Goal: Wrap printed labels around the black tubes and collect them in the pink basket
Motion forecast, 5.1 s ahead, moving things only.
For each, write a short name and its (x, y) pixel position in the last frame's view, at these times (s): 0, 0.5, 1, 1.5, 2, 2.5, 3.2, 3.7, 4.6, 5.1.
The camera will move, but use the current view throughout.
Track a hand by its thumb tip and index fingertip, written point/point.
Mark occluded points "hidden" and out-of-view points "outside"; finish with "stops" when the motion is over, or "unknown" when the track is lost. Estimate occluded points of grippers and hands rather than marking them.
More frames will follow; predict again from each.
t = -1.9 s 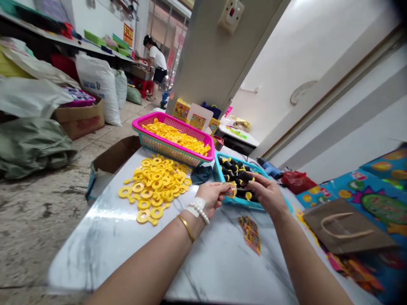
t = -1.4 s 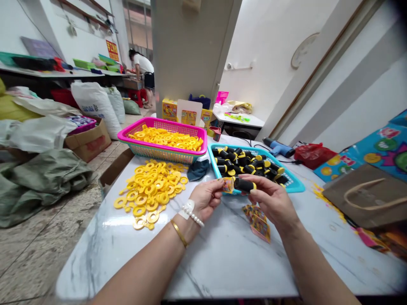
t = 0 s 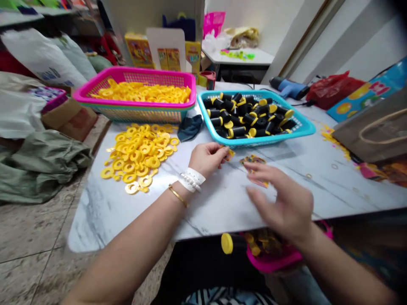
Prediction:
black tube with yellow cap: (233, 243) (228, 283) (281, 209) (259, 157) (253, 160) (255, 161) (267, 166) (258, 169) (243, 162) (242, 163)
yellow printed label sleeve: (229, 154) (237, 163) (242, 161) (239, 155) (237, 154) (240, 161) (249, 161) (242, 161) (237, 160) (238, 161)
left hand: (230, 149)/(230, 158) (240, 154)/(237, 161) (240, 160)/(239, 160) (236, 153)/(238, 154) (236, 147)/(235, 153) (245, 152)/(234, 162) (265, 172)/(256, 165) (255, 164)/(245, 161) (255, 163)/(244, 160) (252, 160)/(243, 160)
right hand: (241, 193)/(241, 180) (226, 286)/(212, 258) (287, 222)/(273, 196) (267, 157)/(259, 154) (250, 165)/(254, 153) (254, 163)/(258, 155) (262, 174)/(272, 160) (253, 175)/(261, 159) (253, 170)/(252, 160) (250, 172)/(252, 165)

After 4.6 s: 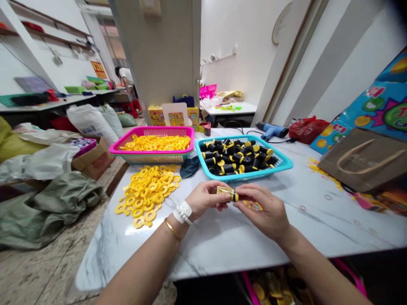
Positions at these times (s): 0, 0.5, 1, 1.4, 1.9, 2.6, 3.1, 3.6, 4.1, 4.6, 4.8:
black tube with yellow cap: (230, 195) (231, 195) (235, 197) (237, 199) (235, 196) (236, 203) (234, 201) (235, 209) (236, 209) (231, 212) (233, 212)
yellow printed label sleeve: (225, 193) (228, 194) (231, 196) (234, 199) (233, 195) (234, 202) (232, 200) (233, 208) (235, 208) (231, 211) (232, 212)
left hand: (236, 196)/(233, 193) (237, 193)/(233, 194) (239, 196)/(235, 193) (240, 203)/(241, 197) (234, 189)/(229, 196) (237, 198)/(234, 204) (236, 196)/(231, 200) (241, 194)/(235, 200) (242, 200)/(241, 206) (239, 190)/(239, 210) (243, 196)/(241, 211)
right hand: (239, 202)/(236, 193) (240, 204)/(238, 198) (239, 206)/(241, 197) (240, 204)/(240, 198) (238, 204)/(241, 194) (239, 201)/(239, 203) (236, 203)/(237, 197) (241, 209)/(238, 199) (249, 207)/(250, 204) (243, 212)/(243, 207) (243, 211)/(243, 207)

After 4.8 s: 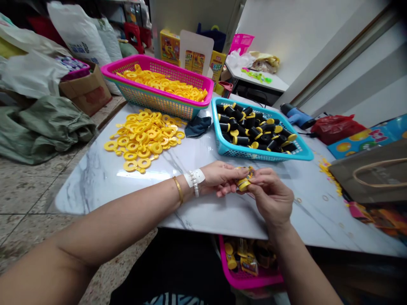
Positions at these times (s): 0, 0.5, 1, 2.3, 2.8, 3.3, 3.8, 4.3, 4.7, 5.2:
black tube with yellow cap: (244, 184) (256, 171) (260, 169) (235, 178) (273, 263) (273, 275) stops
yellow printed label sleeve: (243, 183) (255, 169) (259, 165) (235, 178) (271, 262) (273, 272) stops
stack of printed labels: (262, 172) (262, 172) (262, 172) (262, 172) (262, 172) (252, 177) (245, 189) (248, 190) (244, 192) (244, 192)
yellow printed label sleeve: hidden hidden hidden hidden hidden hidden hidden hidden (256, 178) (256, 169)
left hand: (257, 171)/(245, 185) (255, 181)/(253, 162) (248, 176)/(256, 176) (232, 171)/(225, 173) (243, 188)/(235, 192) (239, 181)/(233, 186) (240, 179)/(232, 183) (248, 174)/(235, 182) (246, 182)/(241, 185) (255, 171)/(242, 173)
right hand: (248, 186)/(251, 182) (261, 175)/(261, 171) (255, 180)/(256, 175) (231, 180)/(230, 169) (285, 261)/(276, 250) (251, 189)/(247, 183) (239, 217)/(239, 197) (251, 212)/(248, 210) (258, 184)/(265, 176) (258, 170)/(257, 176)

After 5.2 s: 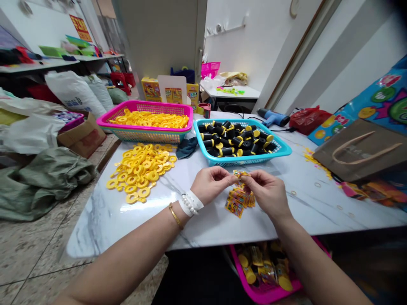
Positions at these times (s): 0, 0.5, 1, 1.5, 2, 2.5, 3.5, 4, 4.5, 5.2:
yellow printed label sleeve: (240, 175) (230, 170) (229, 169) (214, 154) (213, 157) (217, 157) (217, 159) (220, 156) (213, 165) (218, 161)
black tube with yellow cap: hidden hidden hidden (226, 150) (237, 143) (231, 151) (230, 156) (230, 155) (218, 167) (221, 162)
left hand: (239, 178)/(230, 182) (230, 166)/(225, 170) (226, 164)/(221, 171) (214, 153)/(212, 156) (212, 156)/(211, 157) (214, 156)/(213, 157) (213, 156)/(214, 158) (215, 153)/(213, 156) (222, 168)/(217, 166) (217, 155)/(215, 159)
right hand: (242, 176)/(244, 181) (236, 171)/(236, 174) (232, 174)/(235, 179) (226, 152)/(217, 149) (237, 143)/(232, 137) (230, 154)/(229, 148) (228, 159)/(236, 155) (229, 160)/(234, 152) (223, 169)/(220, 163) (229, 169)/(226, 162)

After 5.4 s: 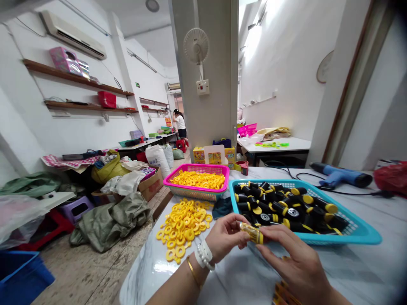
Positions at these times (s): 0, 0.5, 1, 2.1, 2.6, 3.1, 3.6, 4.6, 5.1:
yellow printed label sleeve: (249, 232) (251, 230) (252, 237) (256, 243) hidden hidden hidden hidden hidden
black tube with yellow cap: (252, 234) (253, 231) (253, 237) (257, 244) hidden hidden hidden hidden hidden
black tube with yellow cap: hidden hidden hidden hidden hidden hidden (265, 221) outside outside
yellow printed label sleeve: hidden hidden hidden hidden hidden outside (284, 298) (293, 290) (280, 291)
left hand: (253, 235)/(249, 229) (252, 230)/(248, 216) (260, 245)/(258, 234) (252, 227)/(258, 245) (266, 240)/(261, 249) (272, 266)/(270, 267) (282, 297)/(277, 274) outside (286, 288)/(292, 288)
right hand: (261, 246)/(258, 235) (259, 241)/(259, 233) (257, 242)/(255, 239) (261, 253)/(255, 240) outside (275, 223)/(280, 228) (269, 218)/(271, 216) (295, 300)/outside (278, 300)/outside

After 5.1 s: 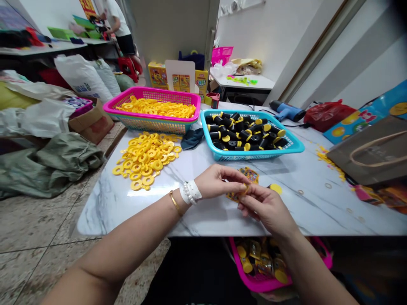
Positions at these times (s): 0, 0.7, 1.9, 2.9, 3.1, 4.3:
black tube with yellow cap: (275, 190) (275, 190) (275, 190) (264, 183) (259, 178) (246, 189)
yellow printed label sleeve: (242, 191) (237, 187) (244, 183) (243, 176) (242, 175) (240, 185)
left hand: (247, 188)/(249, 187) (245, 191)/(234, 182) (252, 182)/(241, 184) (240, 174)/(234, 178) (242, 175)/(235, 178) (252, 188)/(244, 185)
right hand: (237, 196)/(241, 202) (238, 190)/(239, 195) (251, 185)/(245, 191) (273, 185)/(268, 177) (263, 181)/(262, 174) (247, 197)/(252, 185)

